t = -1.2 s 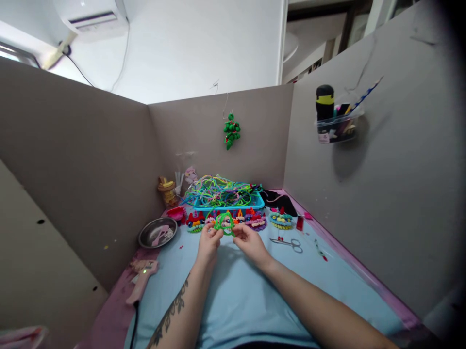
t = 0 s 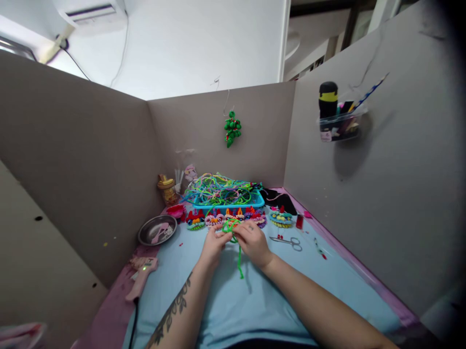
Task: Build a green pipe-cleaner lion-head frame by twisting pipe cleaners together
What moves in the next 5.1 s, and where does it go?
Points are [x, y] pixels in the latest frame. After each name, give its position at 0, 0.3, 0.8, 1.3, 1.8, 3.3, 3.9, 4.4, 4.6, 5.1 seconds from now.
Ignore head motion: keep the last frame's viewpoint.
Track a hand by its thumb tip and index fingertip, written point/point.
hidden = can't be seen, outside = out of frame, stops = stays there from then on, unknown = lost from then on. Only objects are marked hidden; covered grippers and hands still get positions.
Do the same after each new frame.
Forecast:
left hand: [233, 234]/[223, 227] [234, 235]/[222, 227] [231, 235]/[218, 227] [232, 235]/[220, 227] [238, 243]/[228, 231] [226, 228]/[221, 225] [226, 230]/[224, 227] [231, 233]/[226, 223] [235, 235]/[228, 223] [237, 239]/[228, 225]

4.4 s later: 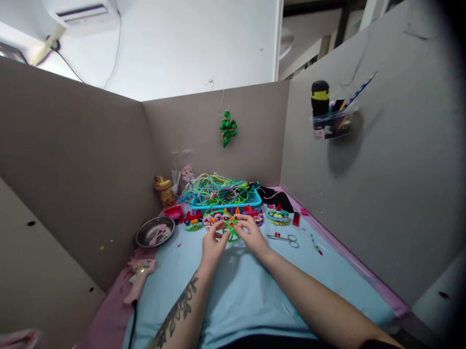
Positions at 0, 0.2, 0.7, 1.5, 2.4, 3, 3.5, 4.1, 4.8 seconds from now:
green pipe-cleaner frame: [231, 230] [228, 228] [229, 230] [244, 257] [244, 266] [238, 238] [236, 237] [237, 237] [228, 227]
left hand: [229, 232]/[224, 223] [233, 235]/[225, 223] [235, 238]/[226, 224] [237, 260]/[233, 248] [235, 269]/[234, 253] [236, 242]/[227, 236] [237, 241]/[226, 235] [237, 241]/[228, 235] [227, 231]/[218, 229]
right hand: [236, 227]/[237, 232] [234, 230]/[235, 234] [235, 231]/[236, 236] [236, 233]/[229, 226] [234, 236]/[229, 236] [244, 220]/[247, 220] [247, 219]/[247, 221] [237, 231]/[241, 231] [239, 232]/[234, 225]

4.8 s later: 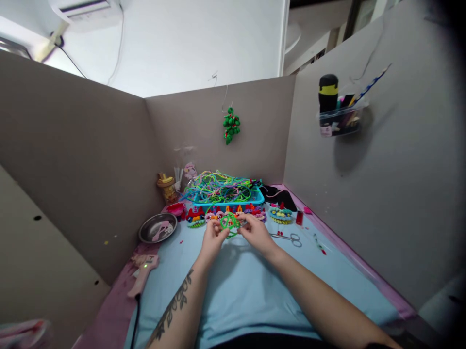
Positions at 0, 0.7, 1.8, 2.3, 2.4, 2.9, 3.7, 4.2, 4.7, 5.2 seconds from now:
green pipe-cleaner frame: [230, 225] [228, 225] [235, 236] [233, 233] [233, 232] [232, 232] [227, 227] [231, 225] stops
right hand: [241, 230]/[236, 222] [252, 214]/[241, 212] [237, 231]/[234, 233] [236, 231]/[233, 232] [236, 232]/[231, 232] [238, 229]/[233, 230] [234, 238]/[233, 243] [238, 230]/[232, 219] [236, 230]/[235, 231] [237, 231]/[235, 231]

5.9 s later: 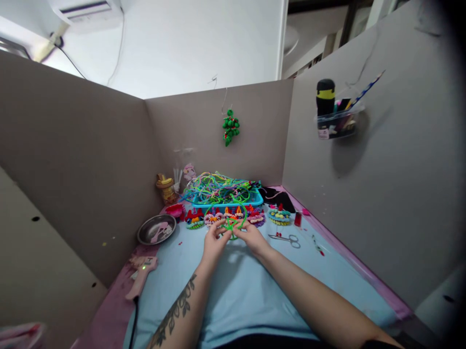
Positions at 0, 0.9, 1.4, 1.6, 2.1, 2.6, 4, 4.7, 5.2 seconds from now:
green pipe-cleaner frame: [232, 228] [231, 226] [229, 227] [231, 230] [233, 233] [233, 225] [230, 230] [245, 243] [232, 228]
left hand: [231, 232]/[226, 222] [228, 228]/[222, 228] [231, 231]/[223, 227] [234, 235]/[225, 227] [235, 237]/[229, 228] [231, 232]/[227, 226] [237, 236]/[227, 230] [243, 250]/[235, 239] [232, 232]/[220, 227]
right hand: [232, 228]/[234, 230] [234, 230]/[230, 230] [235, 230]/[235, 232] [235, 229]/[237, 230] [235, 228]/[235, 233] [239, 222]/[237, 227] [235, 227]/[236, 231] [246, 223]/[237, 221] [244, 221]/[242, 219]

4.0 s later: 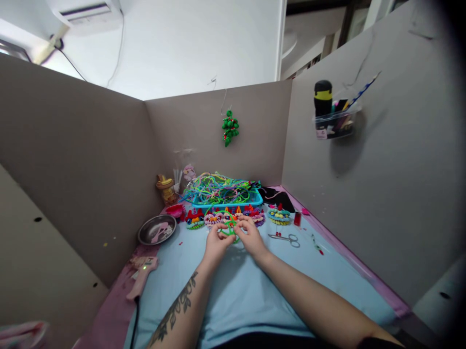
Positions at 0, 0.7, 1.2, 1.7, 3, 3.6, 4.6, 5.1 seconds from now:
green pipe-cleaner frame: [230, 230] [245, 243] [232, 228] [234, 229] [229, 226] [228, 226] [226, 223] [221, 223]
left hand: [237, 235]/[227, 229] [243, 249]/[235, 238] [231, 232]/[220, 227] [233, 234]/[222, 228] [229, 230]/[218, 227] [227, 230]/[216, 227] [227, 229]/[216, 227] [221, 225]/[210, 226]
right hand: [235, 227]/[236, 230] [246, 223]/[236, 220] [244, 220]/[241, 218] [245, 218]/[245, 219] [232, 241]/[226, 225] [228, 241]/[226, 226] [232, 233]/[231, 227] [233, 234]/[230, 233]

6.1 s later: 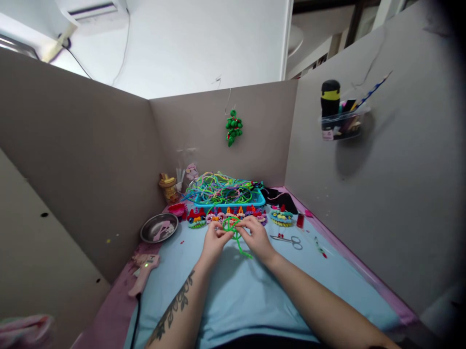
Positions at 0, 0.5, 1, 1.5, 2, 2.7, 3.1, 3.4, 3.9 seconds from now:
left hand: [233, 232]/[222, 229] [231, 231]/[221, 228] [233, 233]/[222, 228] [228, 227]/[218, 224] [226, 227]/[215, 225] [233, 231]/[224, 227] stops
right hand: [239, 227]/[236, 227] [239, 230]/[234, 228] [236, 232]/[232, 234] [235, 234]/[231, 233] [230, 241]/[228, 243] [238, 230]/[235, 232] [238, 228]/[238, 229] [237, 230]/[238, 233] [238, 228]/[238, 233]

